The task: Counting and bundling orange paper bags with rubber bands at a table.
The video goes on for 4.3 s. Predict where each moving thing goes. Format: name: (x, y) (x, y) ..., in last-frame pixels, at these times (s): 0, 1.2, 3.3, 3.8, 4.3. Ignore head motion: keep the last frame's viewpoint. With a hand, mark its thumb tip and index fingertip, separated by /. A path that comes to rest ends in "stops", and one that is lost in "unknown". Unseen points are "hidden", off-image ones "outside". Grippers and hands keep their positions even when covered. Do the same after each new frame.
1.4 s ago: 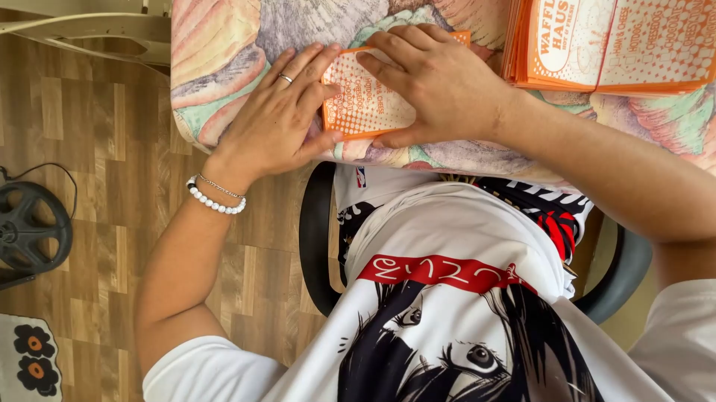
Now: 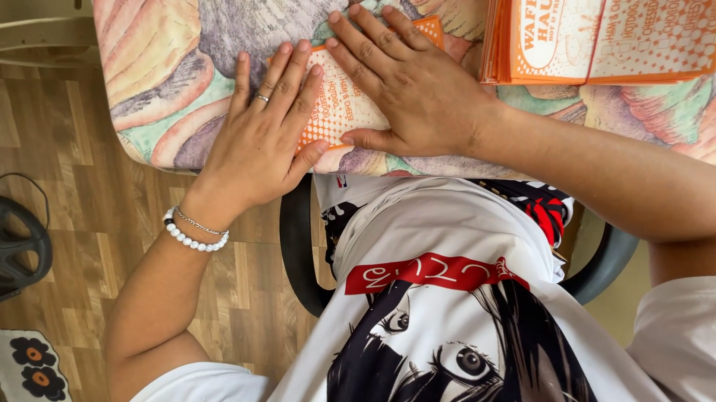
small stack of orange paper bags: (364, 89) (356, 94) outside outside (700, 9)
red rubber band: (595, 42) (595, 42) (640, 42) (630, 60) (623, 69)
left hand: (335, 141)/(322, 67) (292, 58)/(286, 54) outside/(629, 11) (633, 51)/(604, 71) (640, 60)/(616, 81)

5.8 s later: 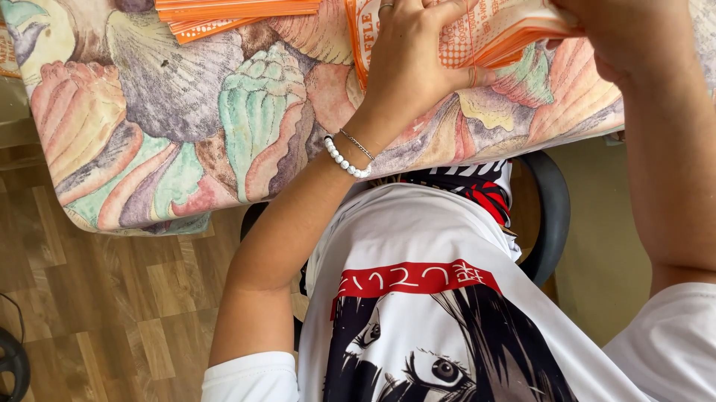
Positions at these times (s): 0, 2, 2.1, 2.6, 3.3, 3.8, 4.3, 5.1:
thick banded bundle of orange paper bags: (442, 42) (445, 50) (452, 52) (431, 54) (423, 57) (431, 57) (448, 57) (447, 49)
red rubber band: hidden (435, 55) (435, 55) (433, 61) (419, 67) (451, 41) (453, 59) (448, 61)
left hand: (499, 80)/(469, 6) (429, 123)/(435, 65) (421, 97)/(426, 85) (410, 99)/(444, 79) (420, 94)/(410, 97) (414, 42)/(352, 19) (433, 52)/(384, 22) (397, 55)/(379, 19)
right hand: (581, 1)/(608, 5) (459, 98)/(471, 39) (458, 86)/(460, 73) (474, 78)/(455, 89) (426, 81)/(442, 85) (458, 56)/(471, 70) (455, 80)/(470, 88) (454, 72)/(467, 74)

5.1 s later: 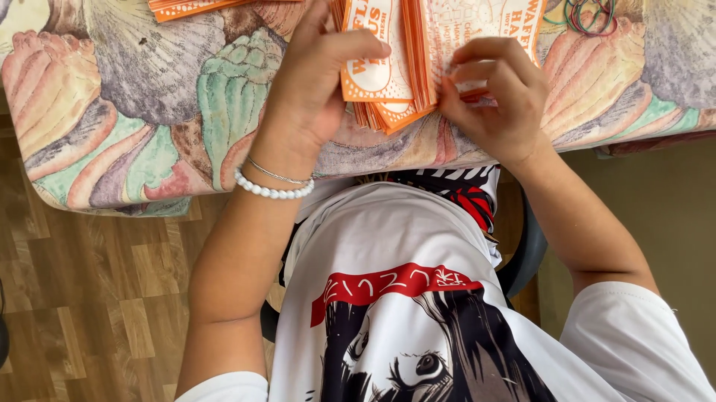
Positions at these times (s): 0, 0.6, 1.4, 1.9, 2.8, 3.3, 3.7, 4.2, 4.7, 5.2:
thick banded bundle of orange paper bags: (431, 50) (390, 52) (385, 34) (367, 32) (387, 58) (390, 61) (392, 59) (409, 48) (411, 51) (422, 35)
red rubber band: (440, 61) (411, 43) (364, 13) (357, 8) (373, 60) (389, 63) (390, 53) (411, 43) (409, 46) (424, 28)
left hand: (387, 52)/(371, 12) (335, 43)/(329, 3) (334, 46)/outside (270, 55)/outside (338, 98)/(331, 79) (332, 108)/(330, 93) (322, 108)/(291, 27) (310, 46)/(329, 24) (383, 73)/(374, 12) (352, 69)/outside
right hand: (446, 74)/(459, 76) (399, 49)/(390, 62) (331, 75)/(329, 76) (326, 94)/(314, 78) (372, 95)/(387, 83) (404, 85)/(406, 92) (456, 100)/outside (481, 83)/outside (445, 82)/outside (488, 61)/outside

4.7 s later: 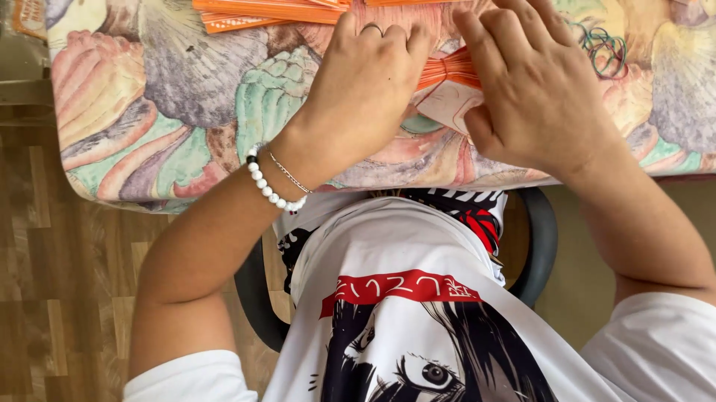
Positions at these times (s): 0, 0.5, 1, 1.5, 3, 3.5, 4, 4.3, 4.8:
thick banded bundle of orange paper bags: (445, 74) (459, 60) (453, 57) (448, 53) (444, 31) stops
red rubber band: (444, 69) (461, 56) (456, 49) (441, 54) hidden hidden (439, 37) stops
loose stack of orange paper bags: (272, 8) (272, 8) (272, 8) (272, 8) outside outside outside (213, 105) (198, 121)
left hand: (415, 91)/(414, 37) (392, 85)/(347, 3) (394, 83)/(370, 53) (388, 37)/(363, 14) outside unknown
right hand: (473, 104)/(461, 11) (513, 88)/(520, 8) (498, 89)/(539, 4) (507, 40)/(490, 23) unknown

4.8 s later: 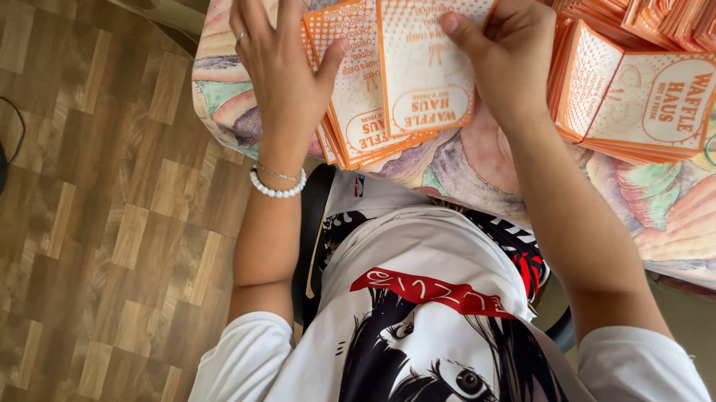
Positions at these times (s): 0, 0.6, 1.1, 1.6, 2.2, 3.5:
thin bunch of orange paper bags: (431, 61) (441, 61) (458, 54) (457, 51) (448, 59) (444, 67)
left hand: (349, 34)/outside outside (345, 12)/(327, 5) (332, 49)/(311, 10) (343, 17)/(323, 18) (345, 44)/(317, 41)
right hand: (441, 17)/(456, 32) (441, 19)/outside (459, 21)/outside (463, 13)/outside (444, 30)/(460, 11) (452, 46)/(486, 55)

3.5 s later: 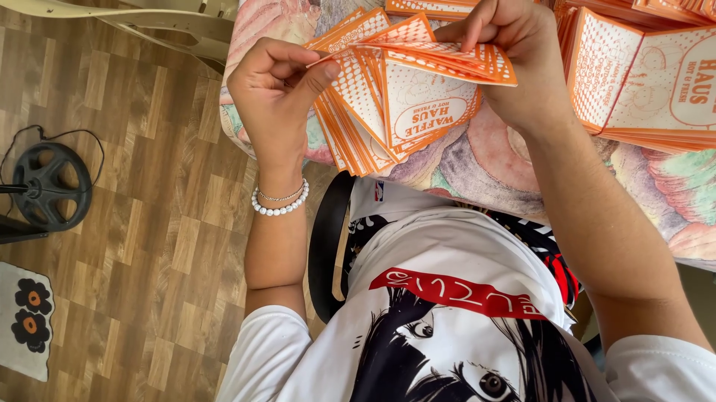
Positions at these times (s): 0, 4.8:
thin bunch of orange paper bags: (431, 73) (466, 57)
left hand: (336, 62)/(312, 61) (336, 28)/(306, 17)
right hand: (435, 53)/(471, 57) (494, 39)/(520, 10)

